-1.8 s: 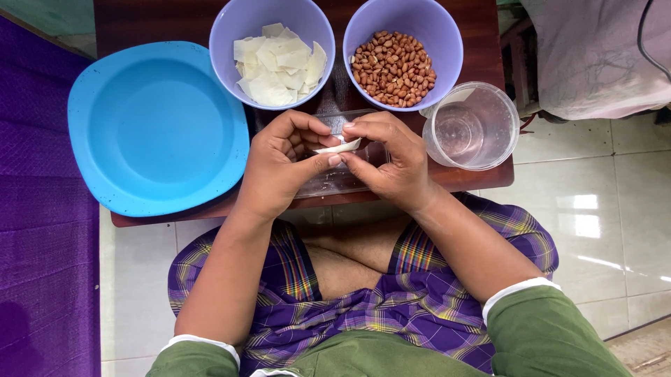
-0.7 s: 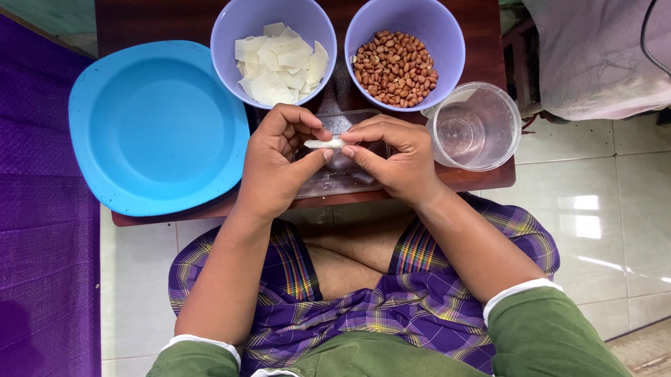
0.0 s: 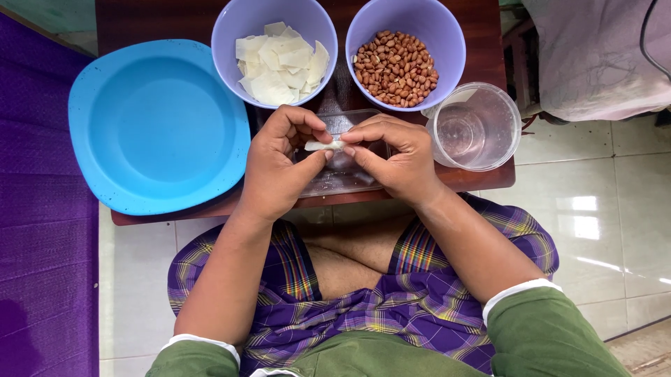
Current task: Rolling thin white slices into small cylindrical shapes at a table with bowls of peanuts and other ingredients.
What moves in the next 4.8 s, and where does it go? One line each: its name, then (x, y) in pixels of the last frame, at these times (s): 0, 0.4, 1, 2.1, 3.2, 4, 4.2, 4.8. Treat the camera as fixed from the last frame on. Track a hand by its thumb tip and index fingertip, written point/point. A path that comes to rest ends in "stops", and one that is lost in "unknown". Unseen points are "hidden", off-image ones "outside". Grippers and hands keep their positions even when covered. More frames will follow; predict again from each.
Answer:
rolled white slice: (328, 146) (329, 145) (335, 145) (347, 147) (345, 152) (350, 154) (349, 153) (335, 137)
left hand: (330, 154)/(323, 128) (329, 154)/(323, 130) (334, 153)/(327, 130) (336, 147)/(345, 144) (353, 160)/(350, 134) (350, 160)/(350, 149) (346, 157)/(349, 150) (336, 152)/(332, 135)
right hand: (346, 148)/(346, 141) (346, 146)/(346, 136) (337, 153)/(340, 130) (343, 153)/(346, 147) (353, 152)/(356, 161) (352, 159)/(353, 160) (352, 161)/(353, 160) (357, 146)/(354, 113)

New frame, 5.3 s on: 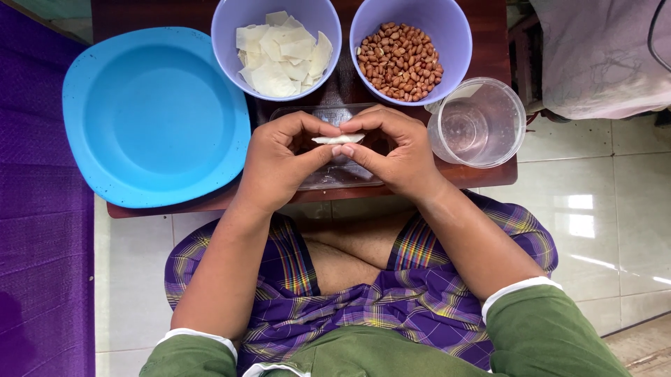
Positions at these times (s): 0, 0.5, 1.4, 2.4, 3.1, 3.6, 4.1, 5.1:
left hand: (341, 152)/(337, 134) (342, 158)/(337, 138) (337, 145)/(328, 129) stops

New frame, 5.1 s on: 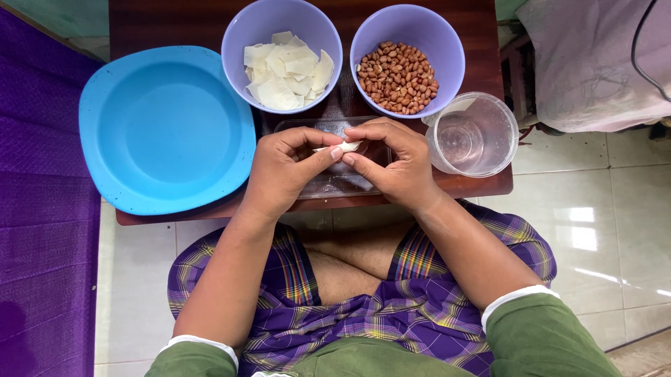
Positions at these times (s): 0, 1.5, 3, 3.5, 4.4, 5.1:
rolled white slice: (342, 148) (352, 141) (357, 141) (355, 140) (349, 143) (350, 145)
left hand: (339, 155)/(336, 142) (342, 146)/(345, 141) (346, 151)/(346, 125) (346, 150)/(345, 129) (346, 148)/(339, 135) (349, 150)/(340, 133)
right hand: (343, 154)/(349, 132) (349, 157)/(353, 158) (354, 152)/(358, 153) (354, 153)/(358, 153) (344, 154)/(349, 148) (346, 151)/(351, 146)

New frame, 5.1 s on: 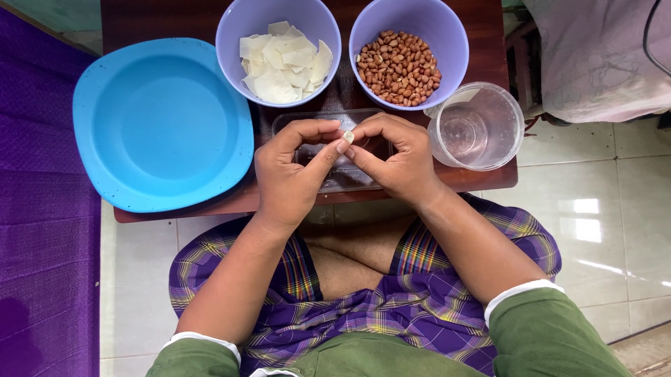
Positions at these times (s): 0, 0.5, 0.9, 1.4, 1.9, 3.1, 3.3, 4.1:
rolled white slice: (347, 138) (346, 135) (344, 134) (346, 132) (238, 159) (178, 167) (180, 171) (178, 175)
left hand: (347, 143)/(337, 126) (344, 140)/(338, 126) (344, 138)/(335, 123) (339, 146)/(337, 110) (198, 160)/(186, 113) (172, 176)/(176, 162) (174, 179)/(179, 168) (177, 182)/(182, 176)
right hand: (343, 145)/(349, 139) (344, 146)/(350, 137) (344, 141)/(351, 135) (349, 137)/(356, 135) (262, 161)/(258, 149) (207, 155)/(196, 151) (210, 162)/(202, 158) (202, 168)/(185, 160)

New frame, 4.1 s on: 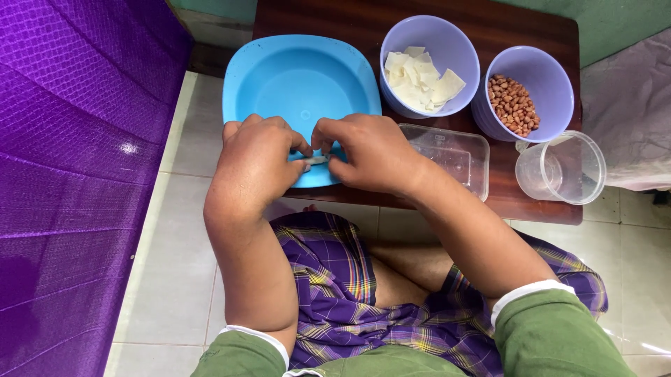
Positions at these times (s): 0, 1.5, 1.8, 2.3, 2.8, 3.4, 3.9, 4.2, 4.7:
rolled white slice: (316, 160) hidden (301, 163) stops
thin flat white slice: hidden hidden hidden hidden hidden (440, 98) (433, 96) (432, 96) (455, 97)
left hand: (296, 167)/(303, 162) (389, 144)/(396, 108) (431, 111)/(434, 84) (404, 110)/(419, 61) (407, 107)/(419, 62) (413, 101)/(425, 85) (414, 103)/(425, 76) (418, 103)/(423, 87) (434, 102)/(439, 93)
right hand: (337, 159)/(324, 149) (468, 179)/(470, 168) (496, 125)/(494, 114) (428, 101)/(427, 61) (427, 99)/(419, 56) (448, 104)/(448, 81) (455, 99)/(453, 91) (454, 99)/(451, 91) (455, 105)/(456, 89)

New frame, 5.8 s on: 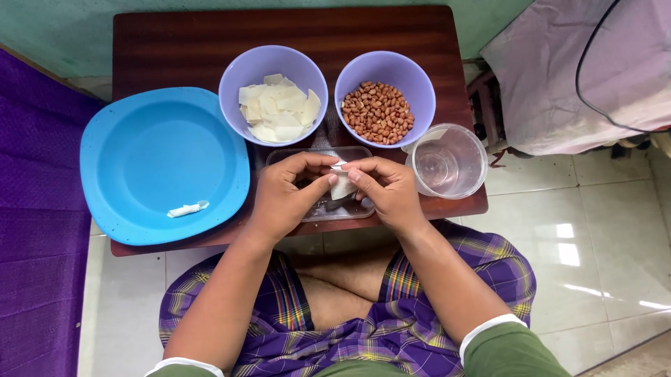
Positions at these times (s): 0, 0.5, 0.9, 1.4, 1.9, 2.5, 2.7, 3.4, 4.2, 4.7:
left hand: (337, 180)/(338, 161) (326, 185)/(334, 162) (325, 185)/(333, 162) (325, 188)/(332, 165) (324, 185)/(332, 165) (324, 183)/(330, 163) (323, 182)/(330, 163) (324, 185)/(327, 168) (322, 186)/(319, 179) (322, 184)/(317, 179)

